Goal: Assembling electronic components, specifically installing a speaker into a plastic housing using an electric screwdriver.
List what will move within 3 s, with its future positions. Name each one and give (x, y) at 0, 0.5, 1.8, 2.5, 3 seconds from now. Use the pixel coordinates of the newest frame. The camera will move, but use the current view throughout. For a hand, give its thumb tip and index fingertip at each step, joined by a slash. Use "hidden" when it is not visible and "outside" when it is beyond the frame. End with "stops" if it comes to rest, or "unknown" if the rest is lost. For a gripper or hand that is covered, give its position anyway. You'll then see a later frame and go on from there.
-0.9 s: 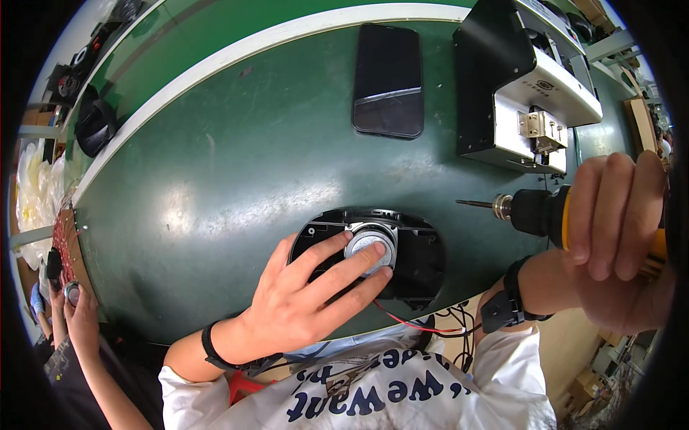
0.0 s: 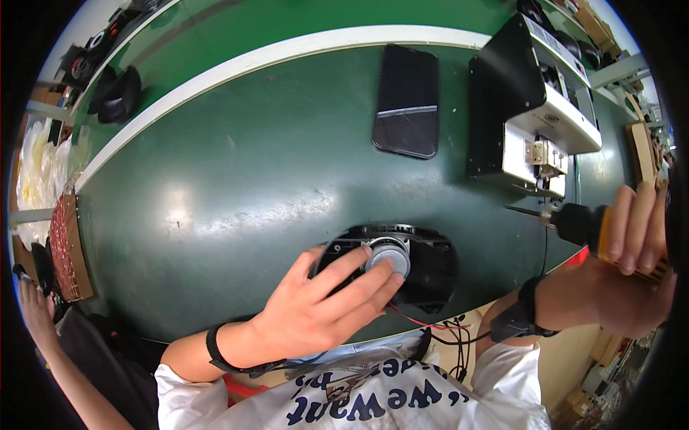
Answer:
yellow and black electric screwdriver: (608, 233) (662, 203) (398, 302) (399, 298) (372, 313)
black plastic housing with silver speaker: (385, 269) (386, 267) (406, 269) stops
left hand: (367, 302)/(392, 278) (363, 301)/(384, 280) (383, 307)/(398, 283) stops

